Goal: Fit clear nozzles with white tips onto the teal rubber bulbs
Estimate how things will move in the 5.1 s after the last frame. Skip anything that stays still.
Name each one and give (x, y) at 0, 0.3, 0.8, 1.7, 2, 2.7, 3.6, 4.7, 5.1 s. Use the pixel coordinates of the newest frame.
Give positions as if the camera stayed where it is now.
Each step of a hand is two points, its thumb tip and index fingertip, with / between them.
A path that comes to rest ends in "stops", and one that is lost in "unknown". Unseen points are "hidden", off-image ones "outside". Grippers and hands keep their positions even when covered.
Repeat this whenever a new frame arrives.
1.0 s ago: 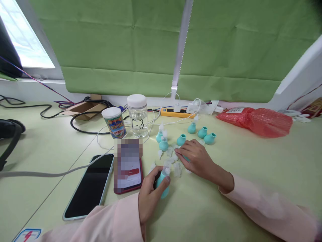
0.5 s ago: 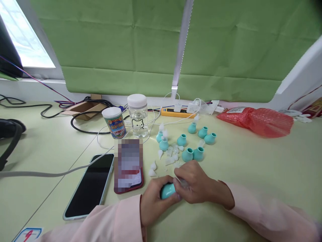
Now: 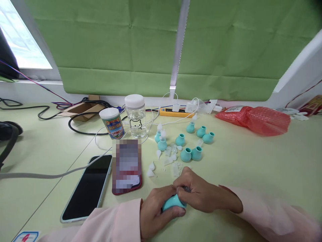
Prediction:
teal rubber bulb: (173, 203) (175, 205) (171, 182) (170, 176) (187, 134) (181, 131) stops
teal rubber bulb: (162, 145) (162, 145) (162, 145) (162, 145) (162, 145) (162, 145) (177, 163) (177, 221) (172, 227)
teal rubber bulb: (157, 137) (157, 137) (157, 137) (157, 137) (157, 137) (157, 137) (164, 146) (163, 199) (160, 206)
clear plastic nozzle: (183, 188) (186, 191) (187, 154) hidden hidden hidden hidden hidden hidden
clear plastic nozzle: (163, 136) (163, 136) (163, 136) (163, 136) (163, 136) (163, 136) hidden (178, 193) (178, 196)
white nozzle tip: (164, 132) (164, 132) (164, 132) (164, 132) (164, 132) (164, 132) (179, 138) (180, 172) hidden
white nozzle tip: (159, 127) (159, 127) (159, 127) (159, 127) (159, 127) (159, 127) hidden (168, 183) (170, 178)
left hand: (186, 209)/(185, 206) (187, 215)/(186, 214) (173, 187)/(179, 176) (168, 181)/(168, 173) (168, 186)/(168, 168) (168, 193)/(176, 180) (168, 197)/(157, 171) (186, 215)/(181, 204) (184, 215)/(182, 208)
right hand: (180, 193)/(193, 196) (179, 191)/(192, 196) (181, 152)/(187, 152) (173, 188)/(163, 171) (184, 142)/(182, 132) (169, 121)/(171, 114) (169, 146)/(173, 143) (168, 154)/(176, 172) (166, 172)/(169, 174)

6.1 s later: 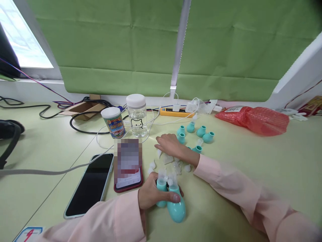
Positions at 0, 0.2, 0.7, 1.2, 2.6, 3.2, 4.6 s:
teal rubber bulb: (176, 206) (176, 197) (179, 196) (174, 188) (174, 195) (172, 188) (164, 198)
teal rubber bulb: (161, 195) (160, 193) (163, 197) (159, 193) (158, 197) (157, 193) (168, 179)
clear plastic nozzle: (172, 182) (170, 174) (172, 175) (172, 164) (175, 169) (171, 168) (176, 185)
clear plastic nozzle: (162, 177) (160, 173) (162, 176) (158, 171) (160, 174) (157, 173) (164, 167)
left hand: (182, 202)/(181, 194) (179, 187)/(181, 182) (180, 190)/(181, 184) (174, 180)/(176, 174) (175, 185)/(174, 183) (175, 182)/(179, 178) (178, 208)/(178, 180)
right hand: (156, 145)/(160, 145) (157, 142)/(162, 144) (174, 182)/(170, 171) (180, 168)/(178, 170) (183, 170)/(182, 172) (178, 171)/(177, 175) (179, 170)/(183, 181)

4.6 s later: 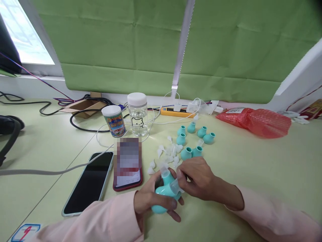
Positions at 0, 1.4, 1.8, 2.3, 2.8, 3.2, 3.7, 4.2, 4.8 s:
teal rubber bulb: (164, 198) (165, 189) (166, 195) (167, 191) (170, 206) (170, 203) (169, 200) (164, 203) (158, 188)
teal rubber bulb: (168, 179) (161, 180) (165, 183) (168, 181) (170, 187) (171, 191) (169, 189) (171, 189) (168, 177)
clear plastic nozzle: (176, 186) (173, 182) (177, 174) (184, 166) (176, 181) hidden hidden hidden hidden
clear plastic nozzle: (164, 167) (163, 171) (163, 173) (167, 168) (171, 173) (174, 177) (177, 180) (196, 167) hidden
left hand: (177, 209)/(178, 181) (175, 193)/(171, 181) (172, 199)/(170, 186) (177, 207)/(176, 185) (178, 232)/(175, 208) (177, 221)/(176, 203) (175, 212)/(174, 201) (178, 222)/(180, 202) (165, 172)/(169, 169)
right hand: (180, 170)/(184, 182) (166, 170)/(178, 182) (168, 163)/(180, 173) (174, 156)/(175, 164) (166, 193)/(179, 189) (167, 177)/(181, 186) (168, 177)/(184, 186) (180, 158)/(196, 171) (179, 177)/(185, 178)

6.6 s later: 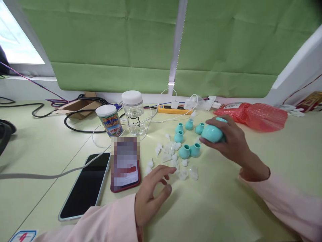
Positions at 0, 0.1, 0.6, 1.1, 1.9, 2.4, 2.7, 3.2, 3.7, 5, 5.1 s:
teal rubber bulb: (212, 134) (209, 130) (210, 144) (207, 146) stops
teal rubber bulb: (220, 122) (218, 128) (217, 140) (216, 145) (220, 150) stops
clear plastic nozzle: (182, 174) (182, 174) (182, 174) (182, 174) (175, 180) (173, 178) (171, 179) (171, 183) (169, 184) stops
left hand: (172, 184)/(179, 170) (176, 196)/(185, 175) (180, 207)/(192, 185) (184, 200)/(193, 177) (178, 178)/(173, 169) (174, 172)/(174, 171) (174, 172)/(169, 173) (175, 175)/(171, 176) (175, 174)/(172, 178) (173, 171)/(170, 177) (173, 171)/(169, 177)
right hand: (202, 138)/(205, 123) (202, 137)/(204, 125) (205, 147)/(207, 139) (205, 154)/(203, 141) (187, 187)/(187, 181) (180, 179)/(179, 180) (180, 180)/(176, 181) (178, 186)/(176, 185) (179, 183)/(176, 184) stops

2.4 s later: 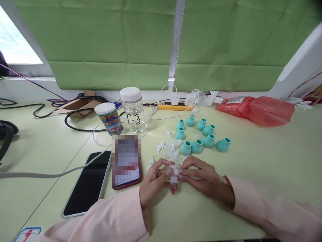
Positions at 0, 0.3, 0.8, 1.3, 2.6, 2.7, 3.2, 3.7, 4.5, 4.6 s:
clear plastic nozzle: (174, 175) (172, 176) (172, 180) (170, 181) (169, 179) (169, 180) (169, 180) (169, 178) (176, 189) hidden
left hand: (175, 169)/(174, 168) (175, 169)/(170, 170) (175, 172)/(172, 173) (176, 171)/(173, 175) (174, 168)/(171, 174) (174, 168)/(170, 174) (173, 167)/(170, 173) (172, 166)/(170, 170) (181, 188)/(183, 183) (178, 188)/(183, 189)
right hand: (181, 176)/(180, 177) (181, 177)/(177, 178) (179, 183)/(177, 182) (180, 180)/(177, 181) (181, 179)/(178, 181) (181, 179)/(178, 181) (182, 181)/(177, 180) (181, 174)/(181, 177) (181, 162)/(182, 164) (178, 160)/(177, 163)

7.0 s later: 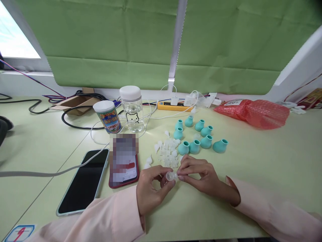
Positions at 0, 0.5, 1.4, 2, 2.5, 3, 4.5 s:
teal rubber bulb with nozzle: (189, 122) (189, 122) (189, 122) (189, 122) (189, 122) (188, 121) (182, 185)
white nozzle tip: (193, 110) (193, 110) (193, 110) (193, 110) (192, 111) (192, 112) (161, 161)
left hand: (175, 179)/(176, 174) (173, 181)/(174, 175) (174, 185)/(174, 181) (167, 179)/(172, 176) (164, 171)/(170, 166) (165, 171)/(169, 169) (163, 159)/(162, 160)
right hand: (180, 178)/(176, 178) (179, 180)/(177, 179) (181, 179)/(178, 181) (174, 150)/(174, 152) (184, 116)/(182, 110) (190, 117)/(192, 114) (172, 193)/(175, 188)

